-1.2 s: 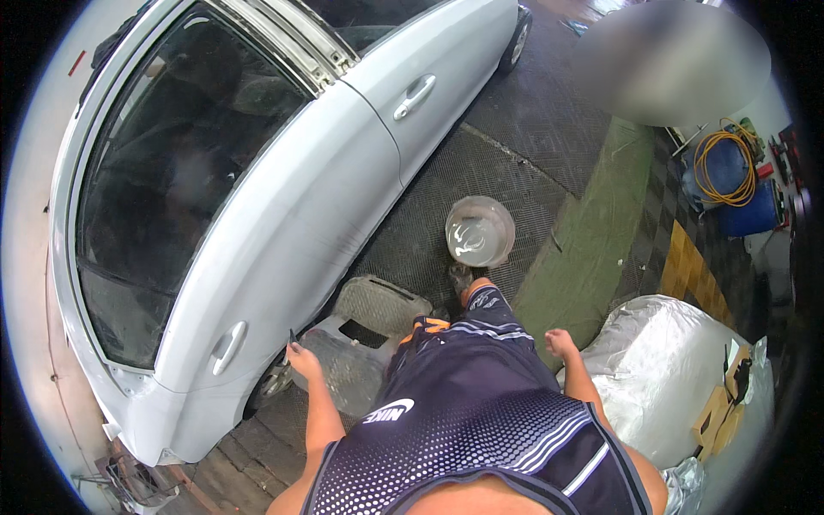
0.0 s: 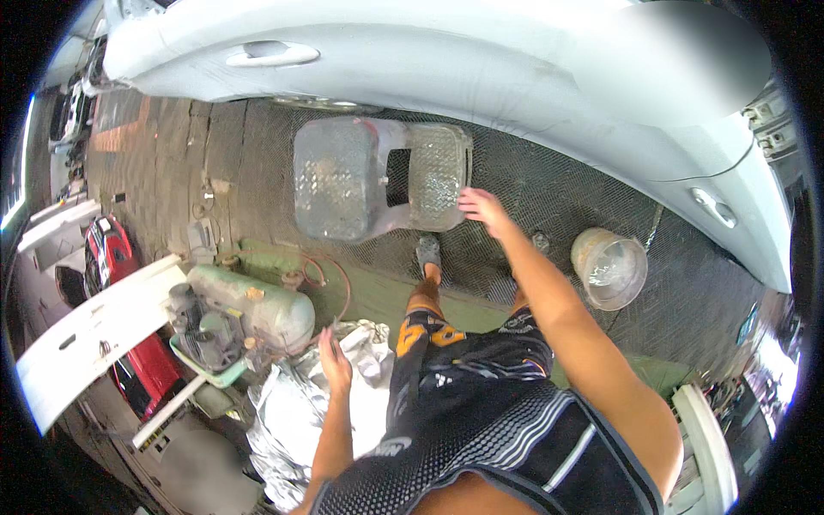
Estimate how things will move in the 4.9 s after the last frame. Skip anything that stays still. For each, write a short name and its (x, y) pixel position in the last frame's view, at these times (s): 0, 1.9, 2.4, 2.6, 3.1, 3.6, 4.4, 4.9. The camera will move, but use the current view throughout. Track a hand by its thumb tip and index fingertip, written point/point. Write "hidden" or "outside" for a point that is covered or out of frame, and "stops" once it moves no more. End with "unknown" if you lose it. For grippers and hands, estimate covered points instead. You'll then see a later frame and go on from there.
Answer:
small dark sanding pad: (332, 330) (390, 243) hidden hidden hidden hidden hidden hidden
left hand: (335, 343)/(329, 330) (379, 260)/(378, 247) unknown

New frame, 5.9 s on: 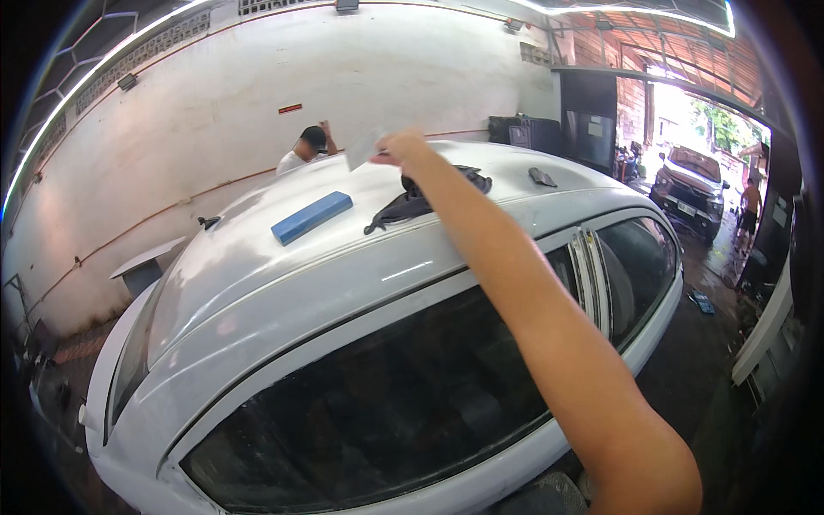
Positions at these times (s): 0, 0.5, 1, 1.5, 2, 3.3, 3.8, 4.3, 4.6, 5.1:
gray sandpaper sheet: (363, 151) (328, 192) (328, 192) (328, 192) (328, 192) hidden hidden hidden hidden hidden
dark gray cloth: (425, 193) (406, 200) (518, 176) (495, 174) (418, 207) outside (649, 485) (587, 470) (573, 472) (581, 483)
small dark sanding pad: hidden hidden hidden hidden hidden outside outside (589, 492) (567, 472) (559, 487)
left hand: outside outside outside outside outside outside outside (591, 488)/(584, 487) (575, 470)/(565, 475) (562, 485)/(557, 488)
right hand: (350, 143)/(350, 145) (406, 197)/(418, 174) (514, 155)/(515, 153) (478, 164)/(490, 161) (416, 161)/(427, 158) outside (661, 474)/(660, 477) (605, 485)/(605, 478) (584, 484)/(581, 475) (592, 479)/(588, 481)

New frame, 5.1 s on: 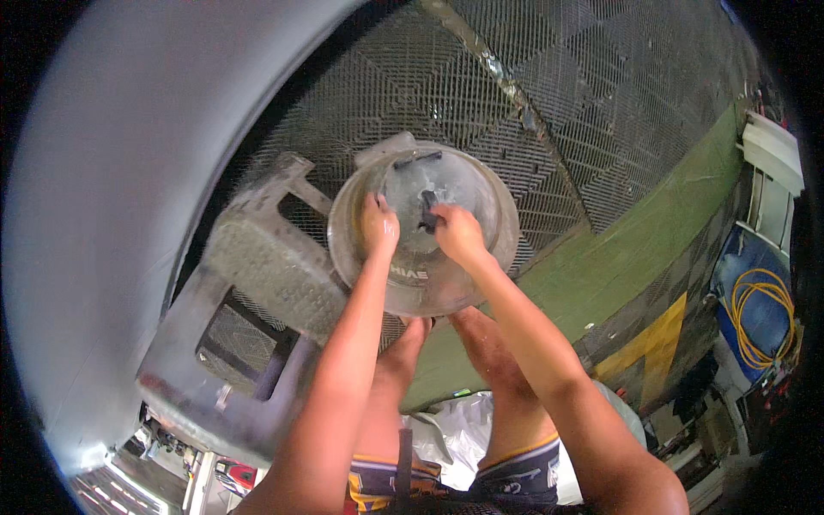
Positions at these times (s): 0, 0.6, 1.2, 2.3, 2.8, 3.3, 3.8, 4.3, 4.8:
dark gray cloth: (429, 212) (471, 234) (498, 251) (495, 230) stops
small dark sanding pad: (380, 201) (455, 212) (481, 247) (460, 252) (456, 245) stops
yellow-backed sandpaper sheet: hidden hidden hidden (423, 184) (411, 215) (392, 209) (389, 222) (413, 260) (399, 286)
folded yellow sandpaper scrap: hidden hidden hidden hidden (390, 272) (395, 271) (418, 217) stops
left hand: (385, 202)/(381, 199) (436, 224)/(441, 213) (420, 196)/(416, 183) (410, 198)/(409, 181) (402, 237)/(403, 235) (395, 235)/(399, 221) (380, 235)/(372, 231) (382, 278)/(386, 277) (379, 301)/(388, 290)
right hand: (447, 223)/(440, 218) (466, 244)/(480, 234) (477, 256)/(481, 242) (466, 271)/(474, 262) (462, 266)/(471, 259) (462, 265)/(469, 259) (463, 264)/(470, 256) (467, 264)/(473, 256) (470, 261)/(475, 253)

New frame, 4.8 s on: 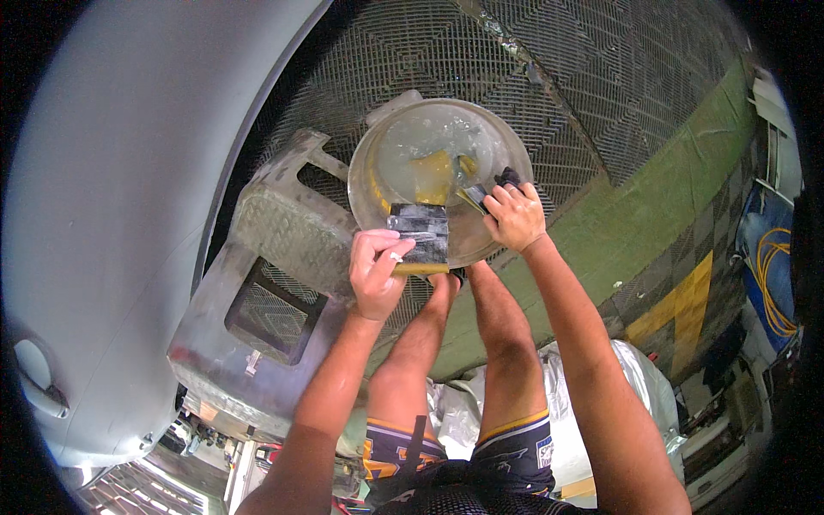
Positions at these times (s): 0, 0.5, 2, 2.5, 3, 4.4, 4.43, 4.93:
dark gray cloth: (507, 179) (508, 178) (600, 480) outside hidden hidden hidden hidden
yellow-backed sandpaper sheet: (418, 237) (383, 221) (389, 462) outside hidden hidden hidden hidden
left hand: (401, 254)/(407, 240) (385, 233)/(378, 223) (398, 465)/(368, 459) outside unknown
right hand: (489, 215)/(493, 207) (481, 212)/(486, 183) (619, 490)/(615, 468) unknown

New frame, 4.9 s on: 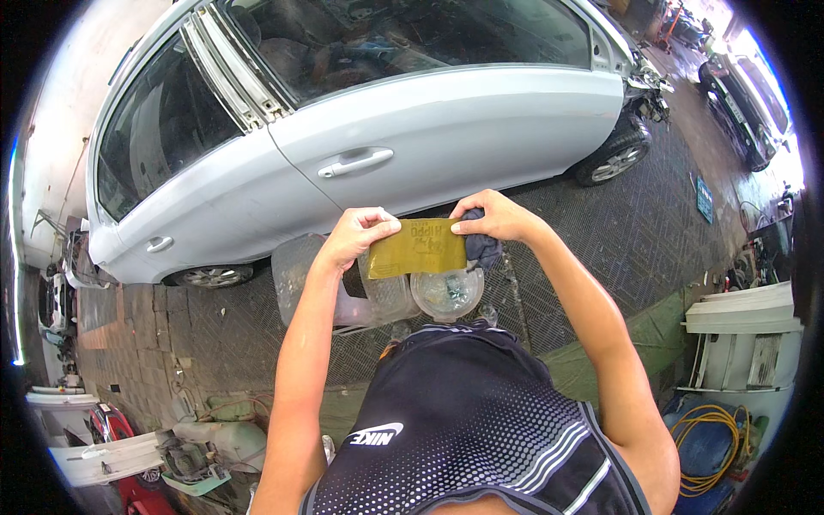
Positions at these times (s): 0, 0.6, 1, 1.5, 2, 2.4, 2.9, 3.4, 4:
dark gray cloth: (482, 243) (492, 243) (491, 211) (503, 218) (486, 231) (508, 219) (461, 263) (467, 264) (488, 247)
yellow-backed sandpaper sheet: (416, 247) (427, 243) (442, 220) (450, 222) (451, 215) (445, 216) (432, 234) (432, 261) (382, 220)
left hand: (398, 225)/(396, 229) (401, 223)/(396, 217) (412, 244)/(415, 234) (417, 260)/(421, 254) (437, 261)/(437, 237) (433, 262)/(436, 243) (430, 243)/(426, 241) (431, 240)/(430, 245) (356, 206)/(365, 209)
right hand: (456, 233)/(454, 221) (468, 228)/(467, 221) (481, 215)/(478, 209) (495, 216)/(490, 202) (481, 215)/(482, 202) (493, 222)/(490, 211) (443, 251)/(438, 227) (442, 249)/(445, 245) (496, 206)/(496, 208)

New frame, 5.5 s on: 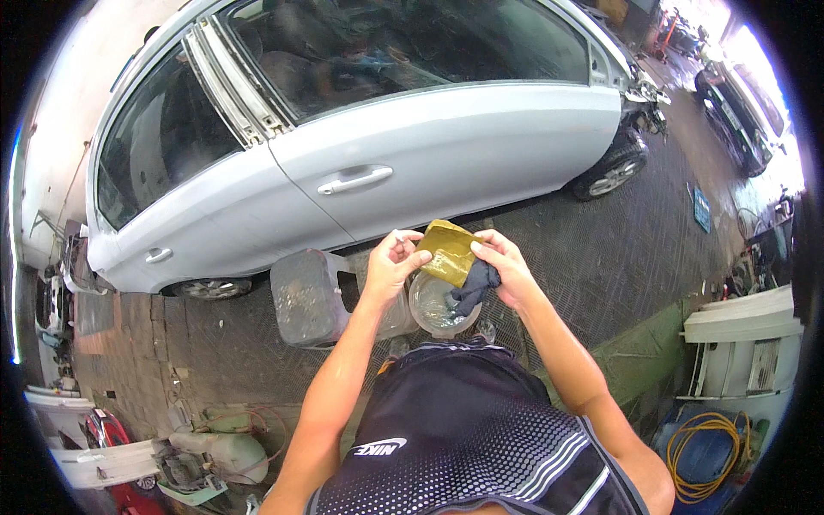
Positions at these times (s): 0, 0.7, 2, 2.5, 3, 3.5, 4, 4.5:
yellow-backed sandpaper sheet: (445, 251) (463, 252) (435, 276) (433, 270) (430, 274) (431, 266) (429, 269) (436, 270)
left hand: (428, 256)/(420, 238) (436, 258)/(429, 253) (399, 273)/(402, 263) (423, 273)/(411, 248) (425, 294)/(406, 250) (413, 284)/(413, 272) (407, 275)/(414, 270) (422, 279)/(419, 266)
right hand: (476, 244)/(473, 238) (494, 251)/(493, 240) (483, 300)/(468, 295) (450, 307)/(451, 286) (456, 277)/(459, 275) (448, 287)/(452, 278) (444, 298)/(447, 290) (454, 271)/(463, 257)

